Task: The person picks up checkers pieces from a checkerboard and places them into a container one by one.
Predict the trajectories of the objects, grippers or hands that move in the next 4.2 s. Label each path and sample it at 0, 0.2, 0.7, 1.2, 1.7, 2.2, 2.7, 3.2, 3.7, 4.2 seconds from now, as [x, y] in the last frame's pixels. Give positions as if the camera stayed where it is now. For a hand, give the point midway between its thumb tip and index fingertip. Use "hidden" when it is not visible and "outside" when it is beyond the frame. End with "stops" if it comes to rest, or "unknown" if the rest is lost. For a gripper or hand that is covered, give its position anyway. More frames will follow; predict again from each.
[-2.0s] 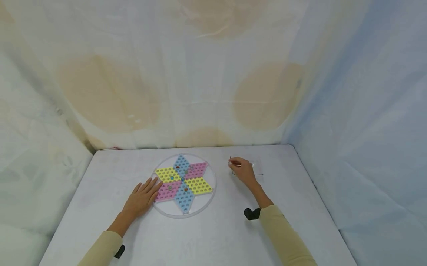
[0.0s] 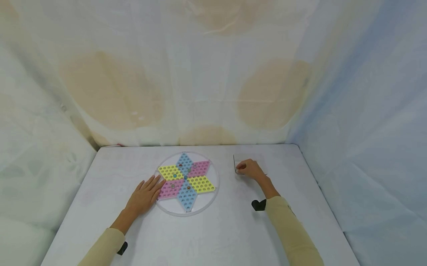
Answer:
right hand: [241, 171] [241, 171] [241, 170] [236, 164] [223, 168] [208, 175] [195, 183] [191, 188] [190, 188] [193, 186]

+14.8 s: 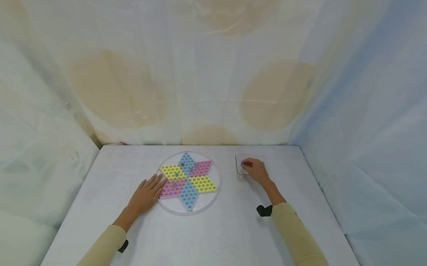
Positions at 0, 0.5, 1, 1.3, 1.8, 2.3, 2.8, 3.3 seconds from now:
blue marble: [242, 164] [240, 169] [240, 171] stops
right hand: [245, 165] [243, 169] [243, 170] [243, 170] [243, 169] [236, 163] [221, 165] [208, 166]

